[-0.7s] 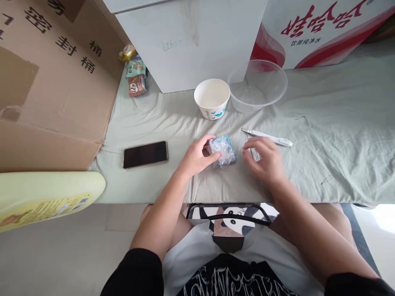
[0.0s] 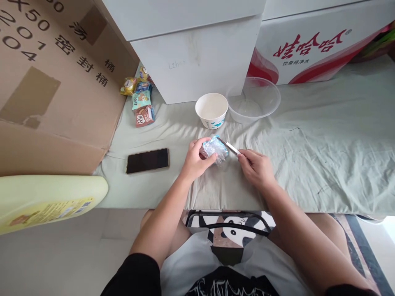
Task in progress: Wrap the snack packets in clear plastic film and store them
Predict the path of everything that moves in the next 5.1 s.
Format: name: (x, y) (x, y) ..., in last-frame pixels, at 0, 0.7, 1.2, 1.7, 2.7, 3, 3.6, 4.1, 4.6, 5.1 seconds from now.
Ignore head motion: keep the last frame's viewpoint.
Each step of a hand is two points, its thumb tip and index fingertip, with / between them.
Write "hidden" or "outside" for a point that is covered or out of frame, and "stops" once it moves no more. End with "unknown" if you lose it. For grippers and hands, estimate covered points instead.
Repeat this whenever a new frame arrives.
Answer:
white utility knife: (233, 150) (254, 146) (258, 151) stops
blue and brown snack packet pair: (215, 149) (218, 152) (220, 158) (227, 153) (223, 154) (222, 152) (221, 155) (229, 154) (269, 95) (251, 101)
clear plastic film: (215, 150) (218, 154) (209, 152) (210, 154) (213, 177) (212, 176) (212, 175) (211, 174) (216, 176) (223, 174)
left hand: (216, 156)/(211, 141) (213, 156)/(209, 145) (206, 148)/(204, 151) (185, 147)/(184, 135) (209, 166)/(207, 156) (210, 156)/(209, 155) (206, 149)/(214, 146) (194, 147)/(195, 149) (195, 146)/(197, 150) (203, 153)/(202, 158)
right hand: (239, 155)/(233, 156) (257, 150)/(257, 147) (226, 166)/(223, 154) (265, 154)/(255, 147) (227, 167)/(225, 160) (227, 168)/(222, 151) (227, 165)/(221, 153) (234, 163)/(229, 151) (274, 92)/(266, 99) (237, 126)/(231, 120)

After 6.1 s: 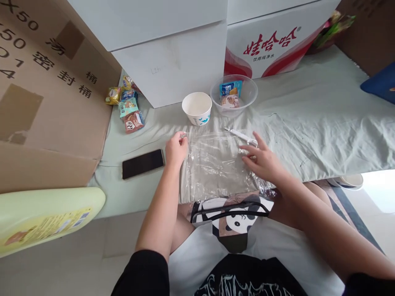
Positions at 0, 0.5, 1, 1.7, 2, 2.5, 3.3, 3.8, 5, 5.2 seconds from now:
clear plastic film: (219, 166) (226, 159) (219, 158) (219, 144) (217, 145) (221, 149) (222, 152) (224, 172) (225, 156) (228, 164)
left hand: (185, 139)/(186, 134) (217, 193)/(230, 186) (194, 155)/(198, 156) (187, 146)/(189, 150) (181, 138)/(179, 143) (186, 141)/(185, 144) (208, 158)/(215, 153) (204, 153)/(203, 137) (219, 154)/(221, 150) (214, 151)/(216, 149)
right hand: (244, 158)/(239, 151) (253, 156)/(249, 151) (244, 179)/(232, 161) (250, 150)/(250, 149) (251, 143)/(248, 145) (256, 142)/(254, 142) (233, 163)/(230, 154) (238, 162)/(236, 158) (234, 151)/(230, 149) (235, 157)/(238, 160)

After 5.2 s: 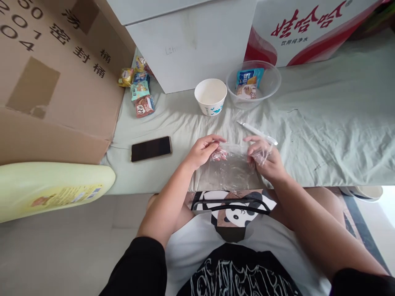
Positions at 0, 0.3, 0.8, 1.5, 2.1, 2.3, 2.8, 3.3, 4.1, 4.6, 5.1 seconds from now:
clear plastic film: (235, 159) (242, 163) (234, 155) (236, 153) (230, 163) (230, 158) (235, 151) (210, 138) hidden hidden hidden
left hand: (222, 144)/(224, 142) (217, 140)/(220, 149) (228, 148)/(224, 141) (215, 138)/(215, 145) (220, 147)/(218, 131) (219, 139)/(216, 139) (231, 155)/(231, 147) (220, 150)/(211, 147) (213, 104)/(217, 104) (216, 139)/(203, 144) (163, 134)/(152, 147)
right hand: (243, 152)/(246, 156) (263, 143)/(252, 140) (243, 149)/(248, 136) (259, 145)/(248, 150) (235, 171)/(238, 171) (234, 168)/(232, 169) (244, 154)/(246, 140) (246, 155)/(243, 155) (244, 151)/(242, 155) (239, 160)/(237, 163) (209, 149)/(208, 148)

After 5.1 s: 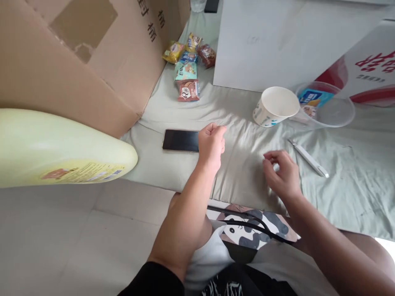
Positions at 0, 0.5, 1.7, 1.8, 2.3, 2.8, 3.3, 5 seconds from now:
white utility knife: (309, 158) (309, 158) (310, 150) (304, 150) (320, 153) (319, 155) (298, 157) (325, 161)
blue and brown snack packet pair: (188, 90) (188, 92) (301, 159) (300, 160) (304, 157) (301, 155) (289, 148) (304, 162)
clear plastic film: (188, 91) (188, 92) (347, 172) (348, 173) (369, 166) (357, 160) (328, 152) (352, 165)
left hand: (228, 128)/(209, 139) (204, 120)/(192, 135) (312, 161)/(286, 141) (311, 161)/(285, 140) (310, 154)/(282, 140) (305, 159)/(285, 142) (292, 148)/(270, 136) (269, 146)/(263, 132)
right hand: (264, 159)/(261, 157) (187, 108)/(184, 99) (324, 162)/(319, 150) (317, 162)/(316, 149) (314, 163)/(314, 155) (315, 158)/(310, 155) (309, 164)/(298, 159) (348, 168)/(338, 156)

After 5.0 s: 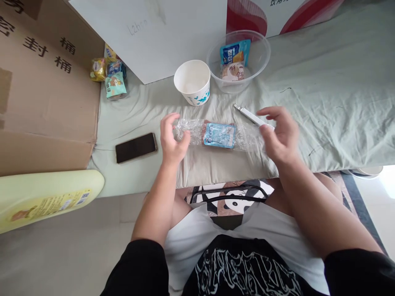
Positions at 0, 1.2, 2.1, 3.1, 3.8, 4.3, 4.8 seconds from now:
blue and brown snack packet pair: (220, 135) (216, 138) (247, 123) hidden (230, 64) stops
clear plastic film: (213, 135) (208, 152) (194, 135) (208, 132) (203, 139) (214, 134) (214, 144)
left hand: (193, 130)/(182, 120) (203, 137)/(200, 141) (151, 117)/(160, 127) (183, 130)/(182, 131) (189, 133)/(185, 133) (221, 172)/(226, 153) (204, 150)/(205, 136)
right hand: (258, 125)/(252, 115) (226, 144)/(221, 136) (258, 120)/(243, 119) unknown

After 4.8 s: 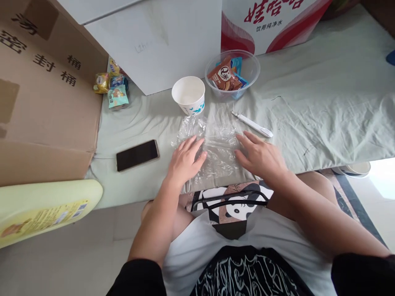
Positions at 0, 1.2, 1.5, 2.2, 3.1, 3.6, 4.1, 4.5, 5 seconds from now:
clear plastic film: (215, 148) (222, 153) (226, 151) (229, 154) (226, 158) (230, 162) (234, 167) (235, 165) (232, 164)
left hand: (206, 154)/(206, 141) (213, 167)/(213, 151) (213, 166)/(213, 151) (213, 171)/(214, 154) (197, 171)/(199, 161) (207, 192)/(211, 191) (205, 194)/(206, 176) (199, 177)/(200, 178) (189, 156)/(191, 162)
right hand: (236, 150)/(233, 137) (259, 159)/(249, 145) (258, 159)/(249, 145) (261, 163)/(255, 158) (263, 182)/(255, 172) (276, 187)/(263, 174) (274, 177)/(267, 182) (273, 170)/(271, 165) (276, 153)/(279, 144)

